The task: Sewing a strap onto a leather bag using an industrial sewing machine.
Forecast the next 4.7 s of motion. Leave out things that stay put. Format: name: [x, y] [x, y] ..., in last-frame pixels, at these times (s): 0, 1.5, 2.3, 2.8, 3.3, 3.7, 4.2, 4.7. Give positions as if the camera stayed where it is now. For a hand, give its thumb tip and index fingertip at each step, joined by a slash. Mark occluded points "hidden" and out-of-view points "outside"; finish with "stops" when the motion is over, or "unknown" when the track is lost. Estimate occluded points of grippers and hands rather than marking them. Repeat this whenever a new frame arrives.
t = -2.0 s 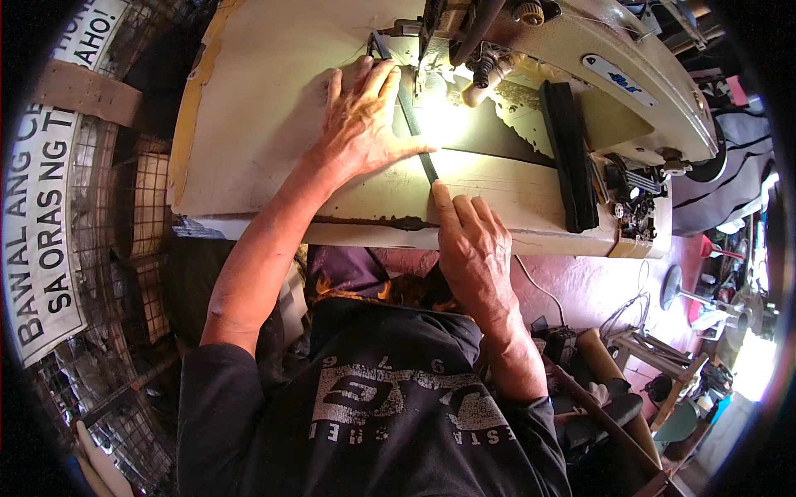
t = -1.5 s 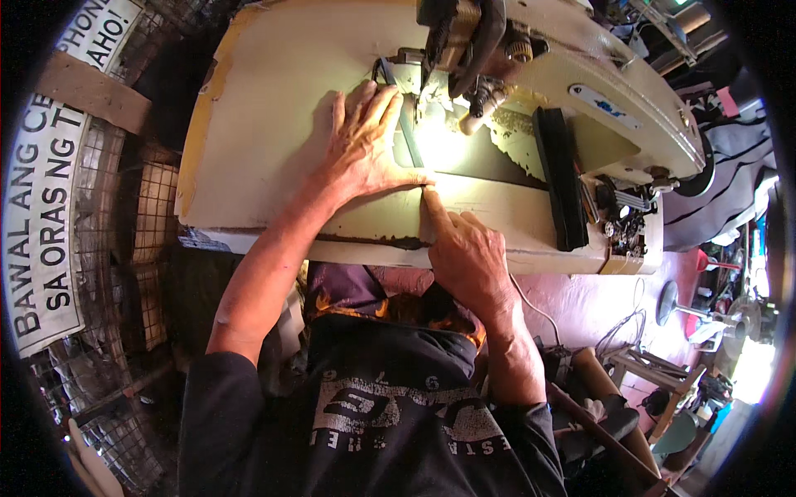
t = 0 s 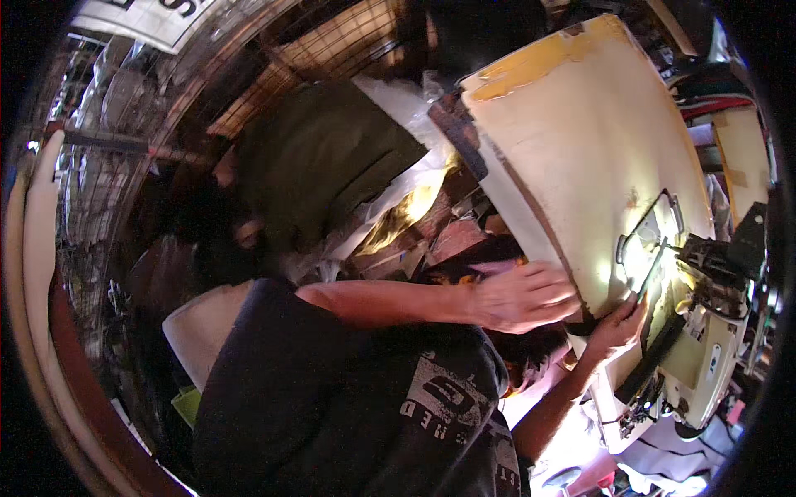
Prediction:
black strap: [645, 283] [618, 325] [624, 343] [624, 340] [619, 342] [623, 340] [619, 306] [624, 300]
olive green bag panel with pocket: [326, 162] [237, 94] [607, 270] [612, 275] [631, 316] [614, 298] [625, 300] [602, 269]
left hand: [550, 317]/[568, 303] [107, 40]/[97, 31] [629, 258]/[634, 240] [649, 277]/[650, 265] [650, 248]/[648, 247] [647, 243]/[650, 239] [639, 280]/[648, 275] [634, 279]/[648, 267]
right hand: [633, 296]/[646, 290] [632, 323]/[630, 316] [626, 345]/[623, 343] [625, 345]/[620, 343] [623, 345]/[622, 343] [625, 345]/[622, 341] [626, 312]/[623, 307] [612, 312]/[620, 307]

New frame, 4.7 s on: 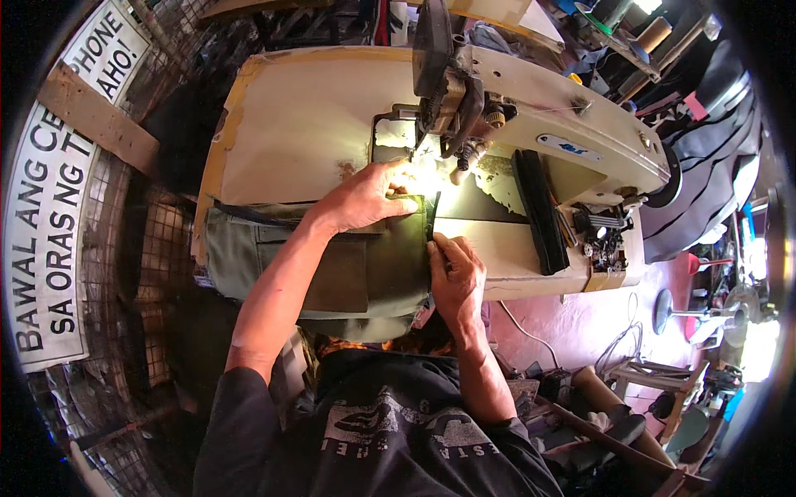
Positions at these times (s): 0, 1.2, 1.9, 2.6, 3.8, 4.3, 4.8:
black strap: [432, 227] [433, 242] [425, 204] [418, 200] [428, 287] [439, 280] [429, 243]
left hand: [415, 208]/[424, 180] [418, 209]/[429, 179] [411, 208]/[422, 182] [412, 206]/[424, 186] [401, 207]/[412, 195] stops
right hand: [433, 246]/[435, 235] [438, 205]/[429, 210] [423, 209]/[420, 216] [418, 206]/[414, 216] [416, 205]/[418, 215] [413, 215]/[423, 210] [416, 226]/[417, 214]

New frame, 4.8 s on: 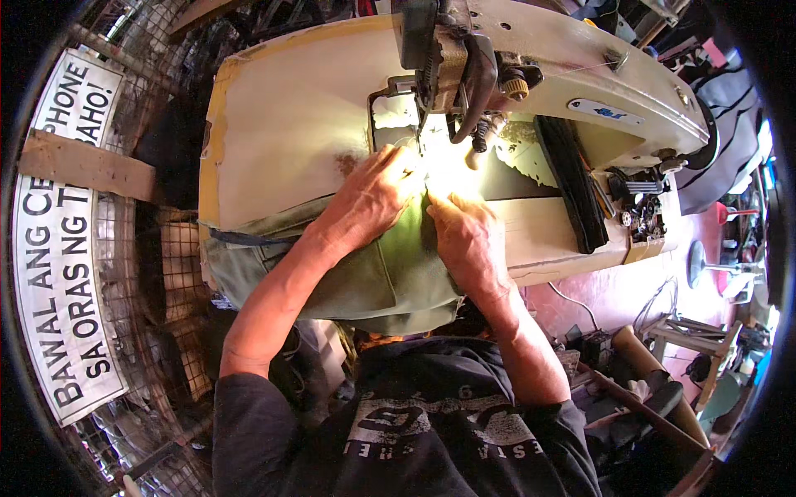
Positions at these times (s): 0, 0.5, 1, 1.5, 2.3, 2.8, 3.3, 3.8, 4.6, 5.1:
black strap: [452, 231] [437, 191] [424, 184] [424, 185] [426, 185] [425, 183] [424, 179] [424, 163] stops
olive green bag panel with pocket: [342, 271] [344, 271] [344, 268] [344, 268] [346, 266] [347, 265] [342, 265] [335, 250] stops
left hand: [410, 193]/[424, 177] [411, 193]/[422, 176] [415, 188]/[412, 175] [416, 187]/[416, 174] [415, 192]/[431, 176] [394, 170]/[402, 155] [408, 196]/[419, 176] [399, 182]/[418, 157] [402, 177]/[417, 153] [401, 173]/[417, 150]
right hand: [435, 214]/[434, 199] [439, 221]/[431, 197] [434, 224]/[429, 200] [431, 221]/[430, 192] [430, 224]/[429, 194] [431, 220]/[430, 195] [431, 211]/[429, 184] [430, 194]/[431, 169] stops

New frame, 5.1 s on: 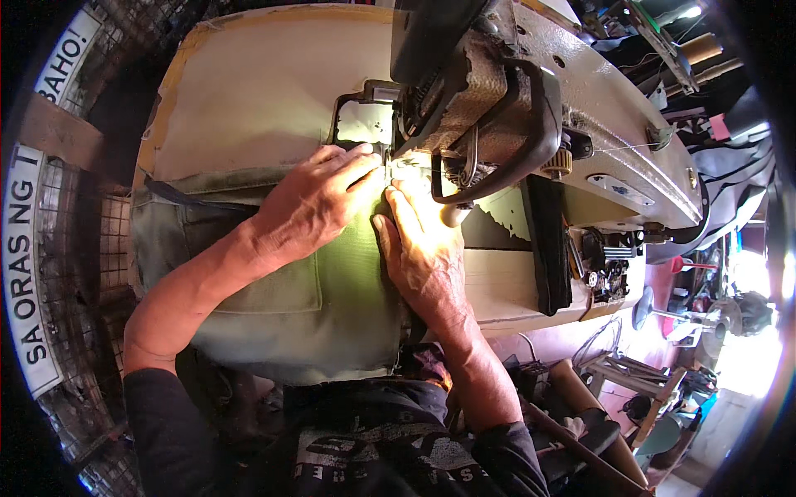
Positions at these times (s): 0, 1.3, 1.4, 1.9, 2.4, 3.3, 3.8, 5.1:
black strap: [387, 193] [392, 278] [393, 276] [398, 279] [398, 284] [404, 273] stops
black sewing machine handwheel: [696, 211] [696, 211] [696, 211] [696, 211] [679, 206] [692, 213] stops
right hand: [382, 226]/[392, 195] [592, 312]/[585, 292] [591, 310]/[581, 291] [651, 279]/[670, 276] [683, 155]/[684, 162] [715, 188]/[719, 185] [672, 245]/[685, 237] [628, 265]/[637, 252]

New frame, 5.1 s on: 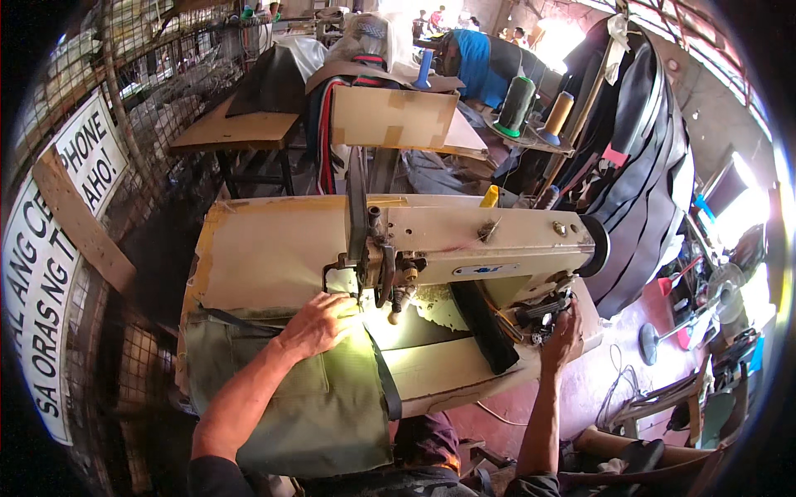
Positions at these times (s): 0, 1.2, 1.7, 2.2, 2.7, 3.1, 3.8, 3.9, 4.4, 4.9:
black strap: [386, 376] [380, 380] [386, 371] [386, 371] [385, 371] [381, 366] [371, 352] [370, 352] [371, 350] [369, 345]
left hand: [352, 331]/[358, 318] [346, 326]/[353, 315] [351, 330]/[360, 316] [356, 330]/[360, 321] [355, 331]/[361, 321] [357, 330]/[362, 315] [357, 352]/[359, 338] [358, 353]/[359, 341] [357, 343]/[365, 327] [355, 335]/[362, 319]
right hand: [566, 314]/[572, 300] [538, 330]/[543, 313] [535, 327]/[536, 313] unknown

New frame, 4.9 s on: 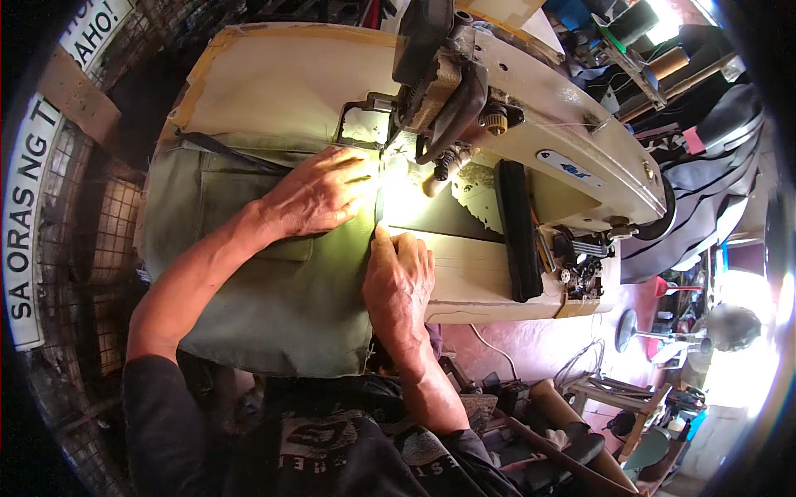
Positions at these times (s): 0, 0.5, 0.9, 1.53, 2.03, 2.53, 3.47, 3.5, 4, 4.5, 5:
black strap: [379, 216] [378, 207] [379, 203] [391, 262] [399, 265] [398, 263] [393, 251] [393, 250] [411, 283] [439, 255] [431, 251]
olive green bag panel with pocket: [264, 258] [265, 253] [265, 252] [267, 250] [273, 253] [274, 251] [266, 246] [266, 245] [270, 244] [274, 246] [283, 247]
left hand: [364, 199]/[379, 180] [363, 194]/[373, 181] [362, 198]/[374, 186] [381, 230]/[406, 216] [376, 245]/[400, 236] [375, 246]/[395, 238] [381, 231]/[394, 213] [380, 236]/[392, 217] [385, 277]/[404, 247] [405, 232]/[415, 193] [414, 214]/[410, 201]
right hand: [379, 253]/[382, 228] [382, 245]/[382, 220] [380, 236]/[379, 220] [394, 304]/[419, 271] [418, 315]/[420, 292] [416, 323]/[418, 292] [407, 320]/[409, 278] [406, 319]/[408, 278] [427, 330]/[441, 302] [466, 298]/[474, 278] [462, 319]/[459, 284]

